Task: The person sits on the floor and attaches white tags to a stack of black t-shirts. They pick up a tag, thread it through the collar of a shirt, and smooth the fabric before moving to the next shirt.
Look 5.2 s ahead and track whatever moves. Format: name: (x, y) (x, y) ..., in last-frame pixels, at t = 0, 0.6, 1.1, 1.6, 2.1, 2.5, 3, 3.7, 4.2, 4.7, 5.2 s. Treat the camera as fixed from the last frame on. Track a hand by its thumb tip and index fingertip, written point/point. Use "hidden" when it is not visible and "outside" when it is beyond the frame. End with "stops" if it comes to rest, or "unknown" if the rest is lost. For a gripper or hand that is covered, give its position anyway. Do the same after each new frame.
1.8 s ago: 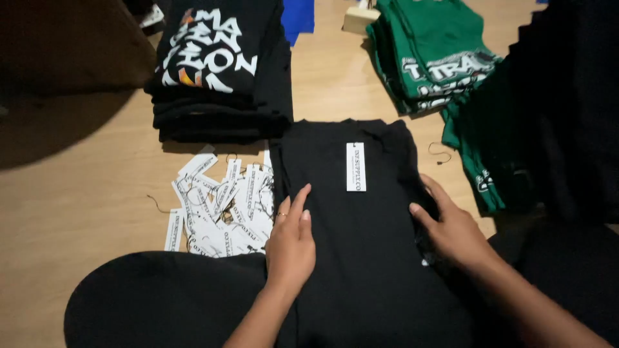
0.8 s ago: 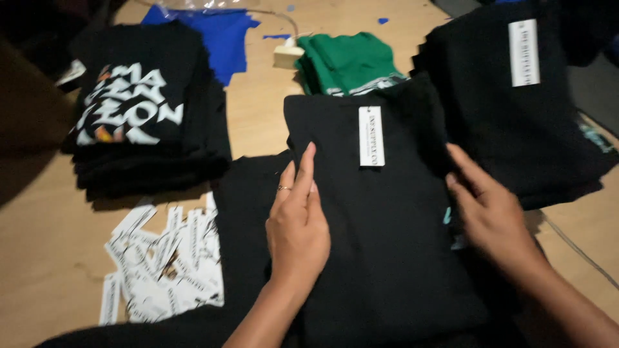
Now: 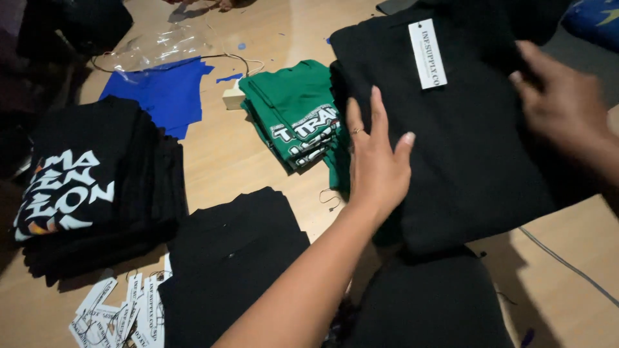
folded black t-shirt with white tag: (459, 130) (425, 125) (432, 129) (427, 109) stops
left hand: (407, 139)/(374, 89) (429, 123)/(398, 76) (431, 143)/(407, 93) (365, 207)/(334, 162) (255, 278)/(231, 252) (246, 279)/(227, 253) (249, 278)/(229, 252) (248, 278)/(228, 253) (249, 279)/(229, 253) (238, 277)/(204, 266) (221, 283)/(190, 279)
right hand: (526, 83)/(526, 42) (446, 106)/(449, 59) (454, 110)/(456, 64) (462, 106)/(484, 68) (257, 301)/(249, 261) (259, 297)/(258, 251) (261, 296)/(263, 250) (265, 293)/(265, 250) (266, 293)/(265, 251) (271, 264)/(277, 228) (296, 247)/(317, 219)

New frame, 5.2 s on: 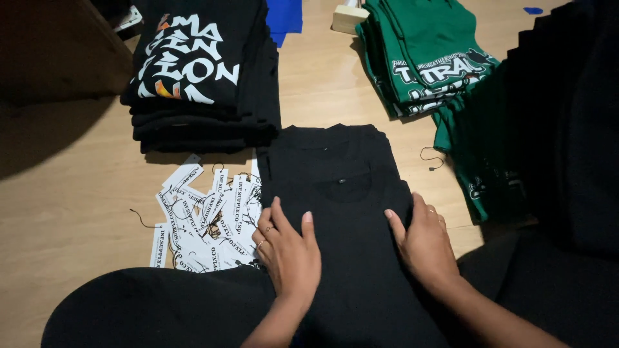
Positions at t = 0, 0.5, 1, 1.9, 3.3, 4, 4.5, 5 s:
left hand: (307, 219)/(276, 204) (303, 218)/(275, 206) (357, 218)/(333, 183) outside (564, 165)/(588, 103) (337, 251)/(318, 214) (297, 215)/(259, 206) (342, 197)/(330, 170)
right hand: (389, 215)/(416, 198) (405, 211)/(421, 200) (379, 219)/(385, 181) (576, 103)/outside (588, 122)/outside (358, 268)/(357, 228) (385, 224)/(403, 198) (351, 200)/(353, 172)

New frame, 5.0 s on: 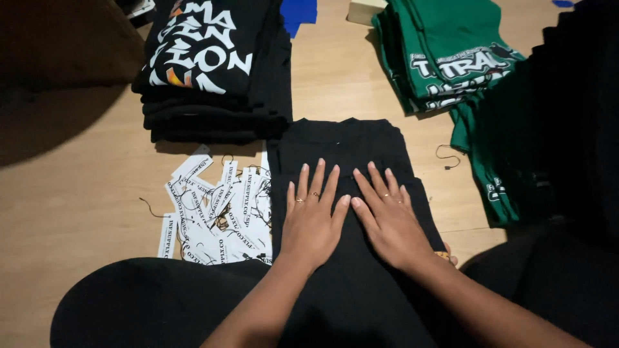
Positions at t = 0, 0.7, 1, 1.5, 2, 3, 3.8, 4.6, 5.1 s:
left hand: (346, 198)/(334, 170) (242, 212)/(239, 204) (261, 201)/(246, 201) (254, 201)/(254, 206) (285, 221)/(283, 227) (312, 205)/(307, 209) (330, 165)/(335, 188) (331, 188)/(340, 183) (334, 180)/(335, 181)
right hand: (356, 202)/(357, 173) (333, 194)/(334, 165) (340, 198)/(338, 167) (342, 198)/(339, 170) (343, 203)/(339, 174) (336, 217)/(338, 213) (342, 224)/(338, 222) (346, 222)/(341, 219) (358, 188)/(355, 159)

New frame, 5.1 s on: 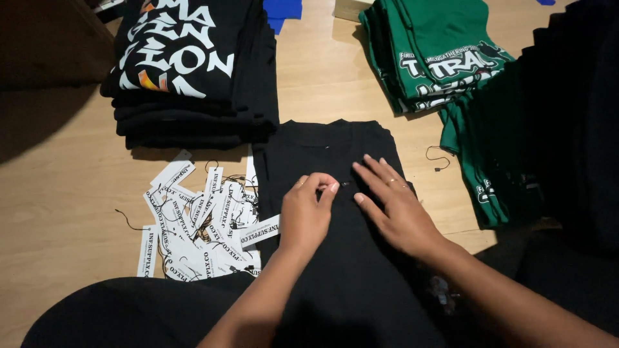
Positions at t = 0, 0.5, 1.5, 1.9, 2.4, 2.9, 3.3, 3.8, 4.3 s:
right hand: (358, 197)/(354, 166) (358, 199)/(340, 186) (362, 185)/(355, 177) (350, 179)/(351, 177) (344, 182)/(343, 177) (350, 192)/(342, 183) (344, 185)/(341, 180) stops

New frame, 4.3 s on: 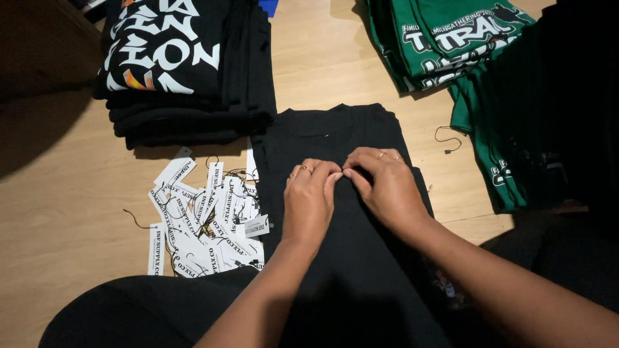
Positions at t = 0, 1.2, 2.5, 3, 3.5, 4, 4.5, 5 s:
right hand: (348, 174)/(346, 170) (350, 177)/(347, 170) (353, 171)/(352, 168) (354, 171)/(353, 168) (354, 171)/(352, 167) (354, 166)/(352, 164) (358, 165)/(353, 164) (354, 172)/(353, 166)

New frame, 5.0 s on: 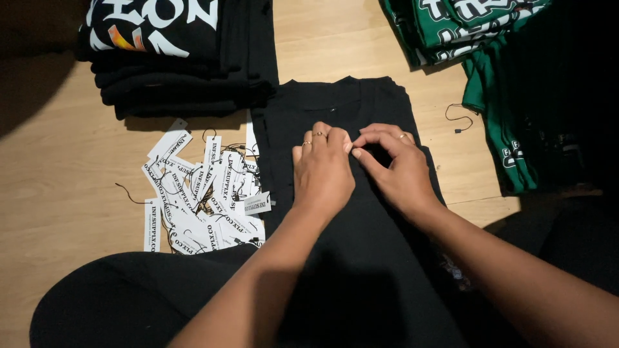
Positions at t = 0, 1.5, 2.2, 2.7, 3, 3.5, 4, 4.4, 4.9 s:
right hand: (358, 153)/(357, 147) (357, 152)/(359, 147) (356, 148)/(357, 147) (359, 148)/(359, 146) (354, 149)/(358, 150) (358, 148)/(360, 152) (364, 141)/(364, 150) (356, 144)/(358, 145) (360, 145)/(360, 149)

